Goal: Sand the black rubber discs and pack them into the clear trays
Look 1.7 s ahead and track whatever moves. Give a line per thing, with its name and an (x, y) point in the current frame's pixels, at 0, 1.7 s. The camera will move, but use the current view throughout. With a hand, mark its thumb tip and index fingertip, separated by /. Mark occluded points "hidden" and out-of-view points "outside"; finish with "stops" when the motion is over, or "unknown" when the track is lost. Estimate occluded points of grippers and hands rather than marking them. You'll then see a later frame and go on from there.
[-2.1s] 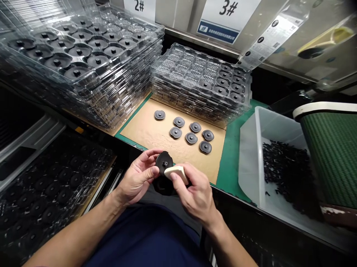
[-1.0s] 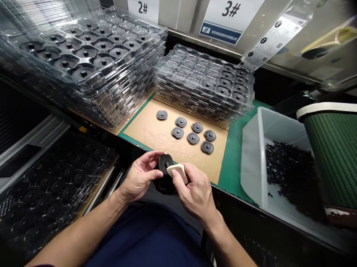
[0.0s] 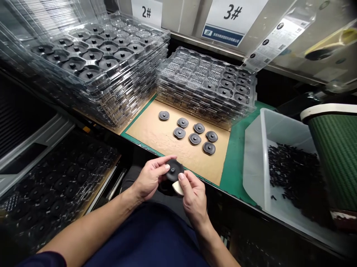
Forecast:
left hand: (174, 166)/(176, 158) (1, 188)/outside

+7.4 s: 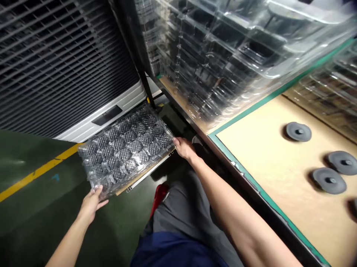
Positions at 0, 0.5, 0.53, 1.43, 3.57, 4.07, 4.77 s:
cream sanding block: hidden (184, 149) (184, 149) (175, 162) outside outside outside
black rubber disc: (298, 132) (298, 132) (298, 132) hidden (272, 220) outside (247, 261)
left hand: (104, 187)/(104, 187) (100, 191)/(109, 187) (103, 191)/(110, 186) (121, 190)/(123, 190) (304, 262)/(344, 244) outside/(271, 265) outside/(281, 263)
right hand: (172, 139)/(174, 142) (181, 141)/(183, 143) unknown

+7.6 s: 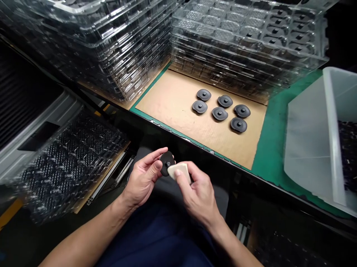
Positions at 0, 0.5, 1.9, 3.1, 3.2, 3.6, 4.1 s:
cream sanding block: (179, 172) (172, 173) (164, 183) (176, 175) (174, 169) (174, 167) (174, 187)
black rubber disc: (167, 163) (165, 178) (167, 178) (169, 165) (169, 161) (167, 174) (168, 171)
left hand: (163, 160)/(165, 149) (166, 160)/(174, 173) (165, 164)/(175, 169) (168, 172)/(166, 156) (170, 176)/(166, 157) (162, 172)/(166, 157) (166, 167)/(170, 154)
right hand: (178, 168)/(174, 173) (179, 172)/(169, 168) (174, 180)/(164, 176) (173, 171)/(173, 181) (173, 170)/(171, 175) (177, 168)/(173, 167) (174, 172)/(173, 183)

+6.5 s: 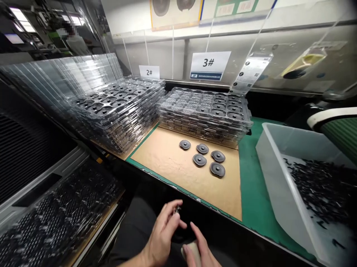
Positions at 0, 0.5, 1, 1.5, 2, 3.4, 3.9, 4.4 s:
cream sanding block: hidden hidden (177, 219) (168, 229) (162, 236) (162, 224) (160, 227) (159, 227)
black rubber disc: (177, 211) (165, 213) (151, 215) (155, 222) (149, 224) (149, 230) (146, 237) (146, 235)

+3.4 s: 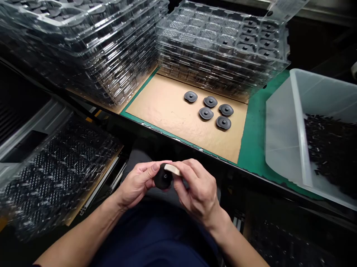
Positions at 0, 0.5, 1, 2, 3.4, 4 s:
cream sanding block: (172, 170) (170, 172) (167, 172) (160, 180) (170, 170) (174, 179)
black rubber disc: (163, 177) (163, 182) (161, 180) (159, 185) (157, 162) (161, 168)
left hand: (161, 163)/(171, 162) (163, 163)/(173, 166) (161, 160)/(171, 164) (161, 163)/(169, 173) (158, 172)/(154, 149) (155, 169)/(160, 151)
right hand: (176, 174)/(169, 168) (175, 177)/(168, 170) (174, 175)/(167, 168) (169, 177)/(160, 174) (168, 167)/(166, 170) (174, 167)/(171, 174)

